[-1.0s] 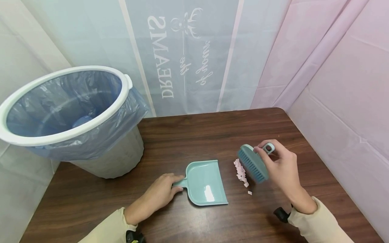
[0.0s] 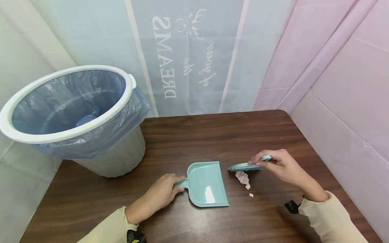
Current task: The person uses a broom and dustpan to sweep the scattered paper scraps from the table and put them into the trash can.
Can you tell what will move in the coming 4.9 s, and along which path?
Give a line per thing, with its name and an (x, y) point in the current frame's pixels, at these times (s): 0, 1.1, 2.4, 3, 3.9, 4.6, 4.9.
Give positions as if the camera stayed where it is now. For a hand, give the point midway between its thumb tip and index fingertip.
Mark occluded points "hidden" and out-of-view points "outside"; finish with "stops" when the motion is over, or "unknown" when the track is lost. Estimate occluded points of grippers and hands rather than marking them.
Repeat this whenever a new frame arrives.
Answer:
teal hand broom: (246, 167) (257, 187) (255, 163) (264, 162) (237, 176) (223, 174) (219, 170)
pile of pink paper scraps: (243, 178) (242, 179) (243, 179) (243, 179) (229, 180) (214, 181) (205, 179)
right hand: (261, 165) (265, 175) (264, 155) (266, 159) (237, 161) (224, 158) (225, 156)

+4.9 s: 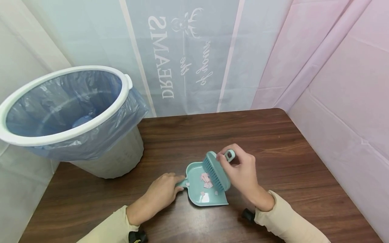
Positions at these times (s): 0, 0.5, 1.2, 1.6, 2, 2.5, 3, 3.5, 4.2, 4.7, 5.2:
light teal dustpan: (204, 184) (203, 182) (201, 182) (201, 182) (201, 182) (200, 181) (200, 182) (199, 182) (199, 179) (195, 176) (194, 165)
teal hand broom: (218, 169) (234, 165) (217, 169) (229, 160) (216, 162) (224, 164) (218, 161) (238, 165) (260, 169) stops
pile of pink paper scraps: (207, 180) (207, 180) (207, 180) (207, 180) (207, 180) (207, 180) (207, 180) (201, 178) (201, 176) (198, 174) (196, 164)
left hand: (187, 185) (185, 184) (183, 184) (183, 184) (183, 185) (182, 183) (182, 184) (181, 184) (180, 182) (178, 178) (173, 168)
right hand: (223, 155) (237, 151) (224, 154) (233, 149) (227, 152) (228, 153) (231, 150) (247, 149) (271, 151) stops

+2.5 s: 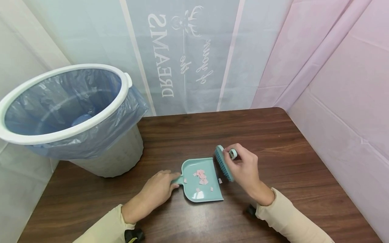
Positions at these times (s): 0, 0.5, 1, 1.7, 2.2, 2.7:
light teal dustpan: (199, 180) (199, 180) (199, 180) (198, 178) (195, 175) (194, 164)
teal hand broom: (224, 163) (218, 160) (238, 164) (260, 168) stops
pile of pink paper scraps: (201, 177) (201, 177) (201, 177) (200, 175) (197, 172) (196, 163)
left hand: (182, 182) (182, 182) (181, 183) (180, 181) (177, 177) (173, 167)
right hand: (228, 152) (231, 149) (247, 148) (271, 150) stops

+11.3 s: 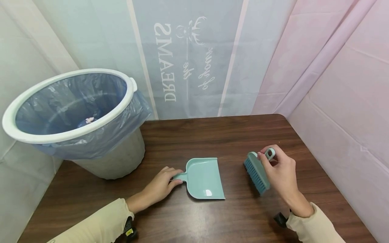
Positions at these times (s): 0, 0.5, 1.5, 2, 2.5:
teal hand broom: (258, 171) (241, 166) (213, 176) stops
right hand: (265, 155) (246, 162) (212, 207) (211, 216) unknown

